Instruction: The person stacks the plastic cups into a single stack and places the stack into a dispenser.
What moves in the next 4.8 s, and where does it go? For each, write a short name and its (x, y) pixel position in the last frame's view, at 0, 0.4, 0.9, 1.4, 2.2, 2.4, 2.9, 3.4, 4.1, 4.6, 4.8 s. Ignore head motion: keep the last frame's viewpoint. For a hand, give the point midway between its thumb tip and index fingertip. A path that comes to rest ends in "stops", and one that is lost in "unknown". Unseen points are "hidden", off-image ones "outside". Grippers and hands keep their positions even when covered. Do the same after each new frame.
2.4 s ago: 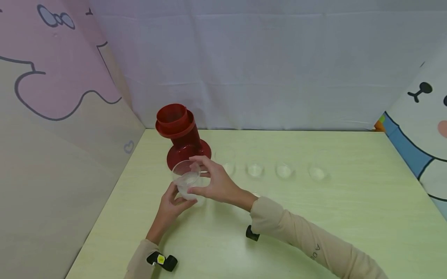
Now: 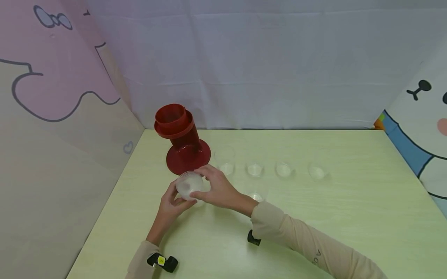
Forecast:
right hand: (189, 184) (189, 185) (190, 184) (193, 181) (201, 184) (205, 186) (217, 184) (230, 182) (241, 184) (249, 186) (249, 187)

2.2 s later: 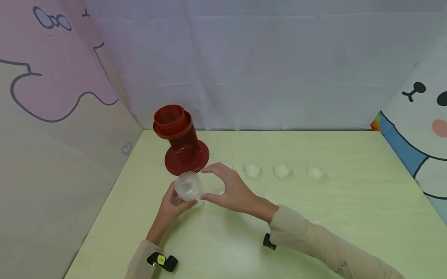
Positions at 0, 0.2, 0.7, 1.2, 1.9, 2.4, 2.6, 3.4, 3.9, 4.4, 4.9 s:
right hand: (199, 184) (203, 186) (215, 184) (228, 182) (239, 184) (247, 186) (247, 187) (251, 188) (253, 189) (251, 187) (253, 184)

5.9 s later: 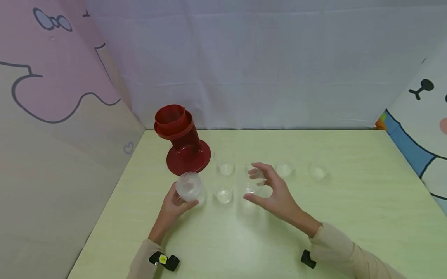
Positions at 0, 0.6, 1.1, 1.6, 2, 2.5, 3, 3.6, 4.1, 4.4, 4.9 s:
clear plastic cup: (251, 182) (244, 179) (235, 176) (225, 174) (217, 172) (209, 171) (204, 168) (198, 168) (191, 167) (189, 167) (186, 170)
right hand: (247, 181) (239, 177) (231, 175) (222, 173) (216, 172) (208, 170) (203, 168) (197, 166) (191, 166) (188, 166) (184, 169)

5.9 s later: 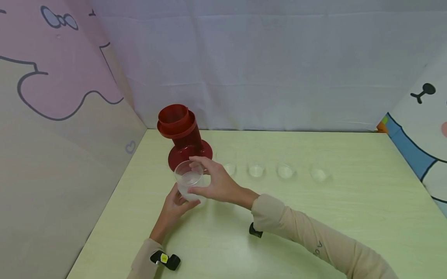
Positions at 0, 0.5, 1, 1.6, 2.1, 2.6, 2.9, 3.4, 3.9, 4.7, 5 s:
right hand: (187, 175) (187, 176) (189, 177) (190, 180) (191, 181) (192, 182) (193, 183) (195, 184) (201, 185) (215, 185) (218, 186)

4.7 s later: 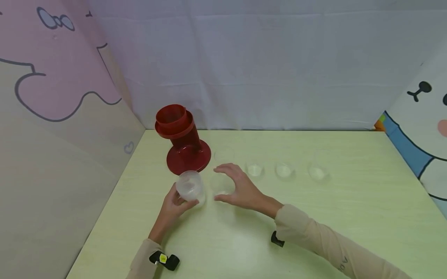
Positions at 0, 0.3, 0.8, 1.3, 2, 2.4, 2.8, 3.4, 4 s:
clear plastic cup: (223, 189) (223, 189) (223, 189) (223, 188) (222, 186) (222, 184) (222, 182) (220, 179) (217, 176)
right hand: (213, 185) (216, 186) (221, 184) (221, 186) (220, 184) (221, 182) (220, 180) (219, 177) (216, 175)

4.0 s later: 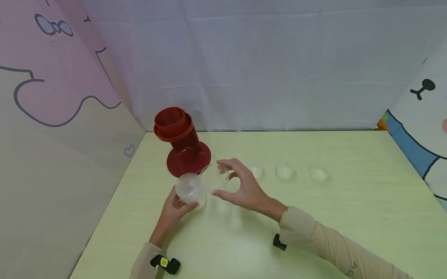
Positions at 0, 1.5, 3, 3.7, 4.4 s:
clear plastic cup: (214, 179) (206, 172) (193, 168) (188, 170) (184, 174)
right hand: (214, 178) (206, 171) (194, 167) (188, 170) (184, 174)

